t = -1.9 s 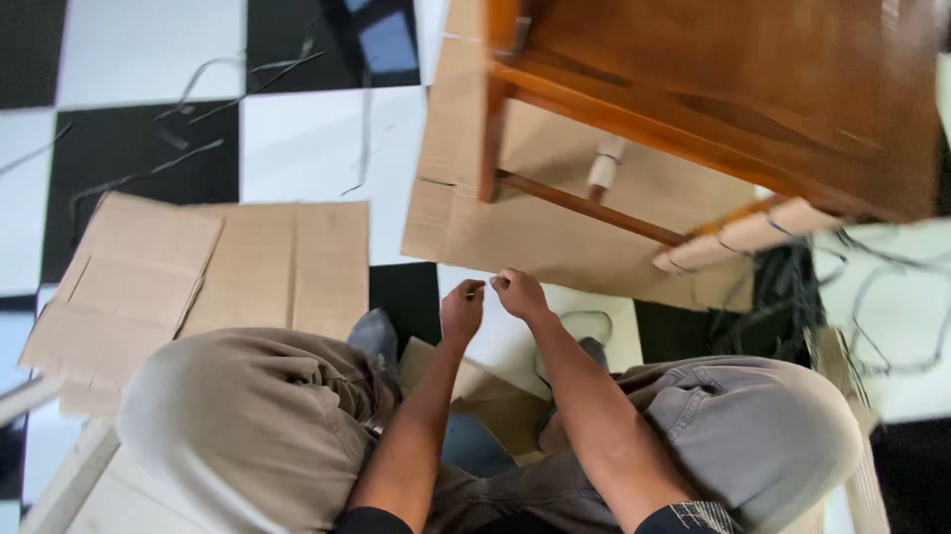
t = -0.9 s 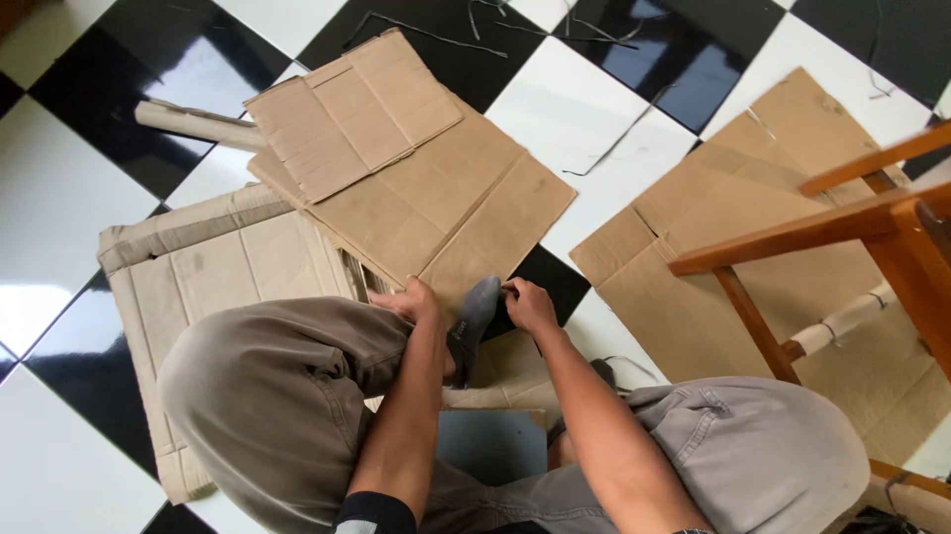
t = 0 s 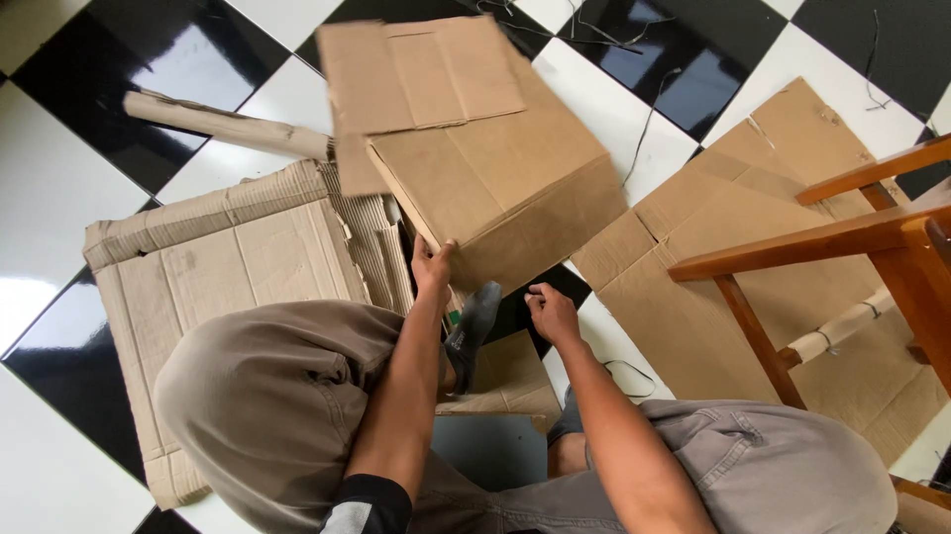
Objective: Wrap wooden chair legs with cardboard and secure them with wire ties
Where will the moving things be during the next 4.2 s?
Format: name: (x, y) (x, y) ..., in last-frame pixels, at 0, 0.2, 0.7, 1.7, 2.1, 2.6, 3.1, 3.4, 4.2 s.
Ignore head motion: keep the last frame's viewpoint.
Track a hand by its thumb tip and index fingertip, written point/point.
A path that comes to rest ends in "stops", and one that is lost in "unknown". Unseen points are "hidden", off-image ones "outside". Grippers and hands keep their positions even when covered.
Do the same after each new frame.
large flat cardboard sheet: (493, 178) (488, 177) (580, 139) stops
small creased cardboard sheet: (421, 74) (435, 65) (457, 60) stops
rolled cardboard sleeve: hidden hidden hidden (712, 289) (735, 353) (795, 404) (849, 431) (907, 435) outside
left hand: (451, 243)/(421, 232) (440, 245)/(417, 235) (427, 263)/(414, 252) (691, 268)/(697, 243) (706, 311)/(701, 273) (774, 372)/(767, 341) (822, 424)/(845, 421) (831, 400)/(877, 409) (883, 408)/(926, 396)
right hand: (527, 295)/(530, 291) (530, 299)/(533, 294) (535, 299)/(538, 295) (687, 337)/(685, 345) (729, 380)/(731, 376) (778, 434)/(765, 424) (844, 478)/(849, 477) (879, 481)/(943, 484) (938, 475)/outside

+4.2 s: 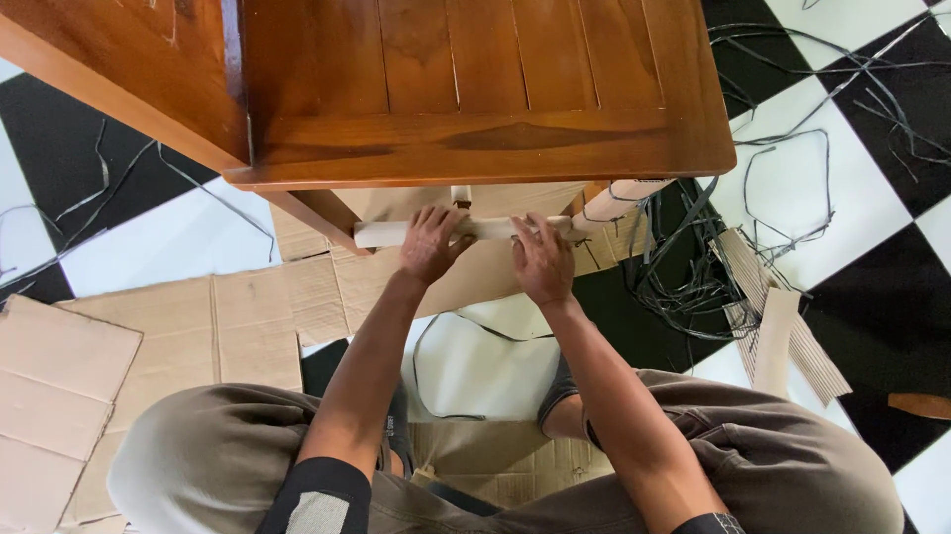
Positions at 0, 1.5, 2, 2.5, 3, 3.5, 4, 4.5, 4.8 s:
long black tie strip: hidden hidden hidden hidden hidden hidden (656, 280) (633, 260) (615, 271)
left hand: (474, 238)/(467, 215) (448, 251)/(434, 230) (456, 257)/(438, 236) (499, 276)/(501, 251) (519, 312)/(523, 307) (519, 317)/(524, 315) (521, 317)/(527, 316) (538, 306)/(529, 310) (547, 303)/(537, 307)
right hand: (514, 239)/(509, 220) (527, 238)/(519, 217) (532, 258)/(537, 238) (524, 345)/(529, 331) (614, 283)/(632, 270) (600, 313)/(593, 310) (630, 318)/(637, 301) (583, 298)/(579, 290) (546, 325)/(546, 317)

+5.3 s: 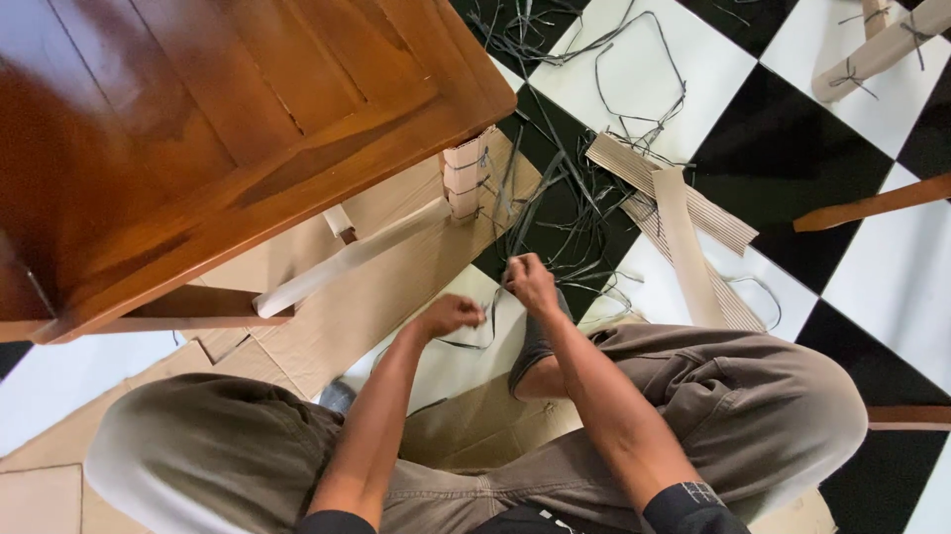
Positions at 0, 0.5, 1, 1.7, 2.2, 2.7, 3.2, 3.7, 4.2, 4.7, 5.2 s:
long black tie strip: (505, 279) (481, 331) (477, 349) (453, 348) stops
thin black wire tie: hidden hidden (587, 212) (470, 260) (470, 266) (468, 250) (506, 261) (508, 224) (504, 229) (461, 249) (445, 232)
left hand: (482, 321)/(481, 320) (463, 331)/(464, 328) (468, 325)/(470, 316) (467, 283)/(455, 274) (460, 279)/(462, 283) (442, 276)/(441, 285) (498, 329)/(502, 334) (501, 256)/(492, 235) (495, 277)/(493, 272) (430, 254)/(426, 237) (432, 223)/(424, 219)
right hand: (510, 263)/(511, 263) (553, 251)/(565, 233) (570, 234)/(570, 219) (470, 286)/(460, 274) (481, 294)/(472, 276) (523, 259)/(521, 260) (537, 211)/(529, 209) (529, 201)/(510, 205) (514, 185)/(503, 186) (464, 239)/(461, 249) (448, 245)/(450, 248)

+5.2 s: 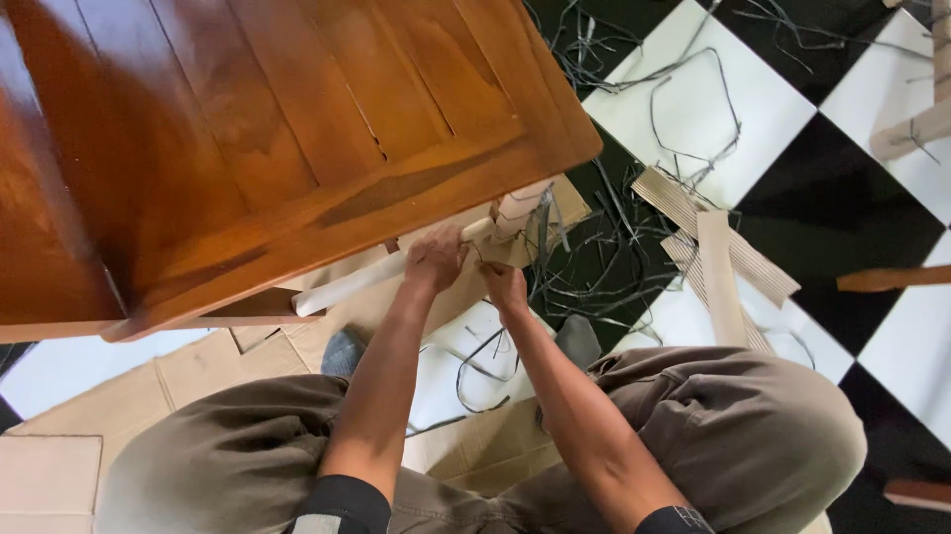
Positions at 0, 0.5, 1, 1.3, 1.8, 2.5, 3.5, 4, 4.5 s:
thin black wire tie: (477, 252) (473, 249) (474, 249) (475, 249) (476, 249) (465, 228) (471, 236) (476, 244) (477, 242)
left hand: (467, 245)/(459, 240) (470, 251)/(451, 255) (469, 228)/(462, 224) (470, 225)/(464, 218) (469, 222)/(460, 212) (466, 217)/(451, 237) (462, 228)/(456, 233) (468, 245)/(459, 225) (468, 238)/(459, 223)
right hand: (479, 266)/(480, 269) (480, 236)/(488, 260) (477, 237)/(492, 259) (473, 234)/(481, 257) (479, 260)/(480, 258) (479, 218)/(475, 222) (483, 240)/(483, 245) (486, 246)/(482, 243) (473, 253)/(477, 257)

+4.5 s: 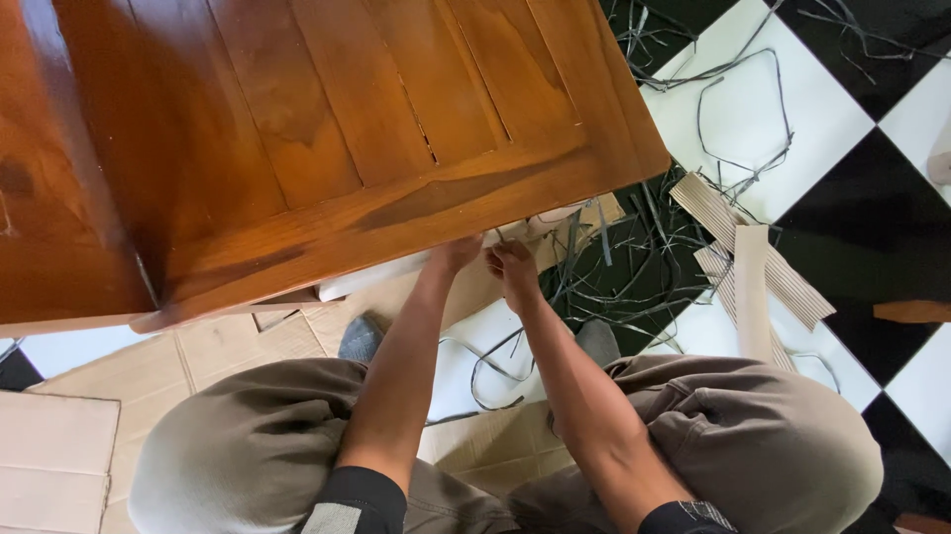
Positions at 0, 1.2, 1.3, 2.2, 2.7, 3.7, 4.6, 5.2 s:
left hand: (488, 230)/(480, 214) (492, 222)/(487, 215) (490, 225)/(487, 215) (497, 241)/(500, 229) (488, 232)/(487, 223) stops
right hand: (494, 246)/(498, 251) (502, 250)/(502, 252) (501, 249)/(504, 252) (510, 229)/(512, 228) (511, 232)/(519, 224) (517, 225)/(511, 222) (500, 235)/(502, 231) (495, 232)/(502, 234)

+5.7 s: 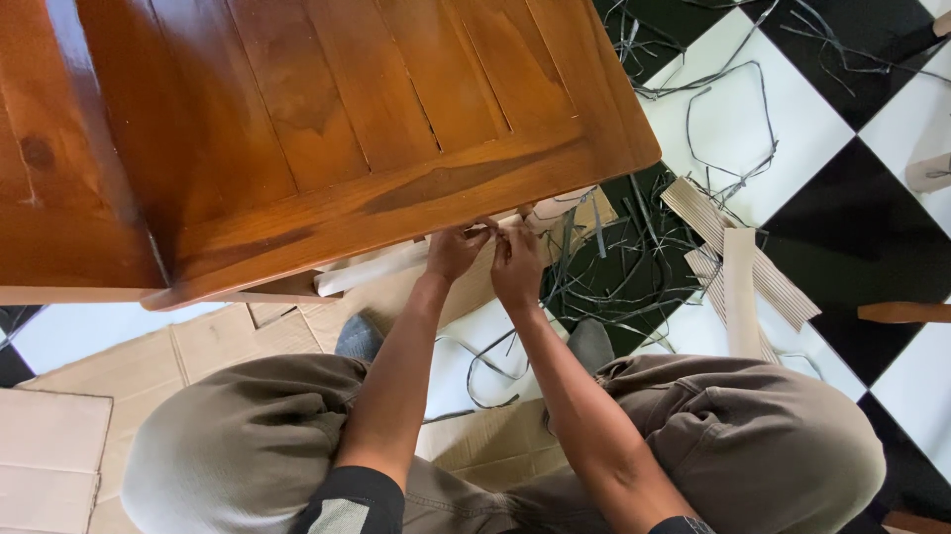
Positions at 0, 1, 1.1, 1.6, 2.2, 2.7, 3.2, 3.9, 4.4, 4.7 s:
left hand: (491, 238)/(493, 227) (486, 231)/(483, 221) (486, 226)/(482, 225) (479, 219)/(477, 221) (483, 224)/(480, 218) (488, 232)/(488, 221) stops
right hand: (501, 236)/(498, 235) (505, 232)/(504, 235) (506, 235)/(505, 239) (508, 242)/(503, 238) (534, 251)/(522, 254) (499, 236)/(495, 228) (502, 231)/(502, 232) (504, 229)/(503, 231) (498, 232)/(498, 235) (498, 234)/(495, 235)

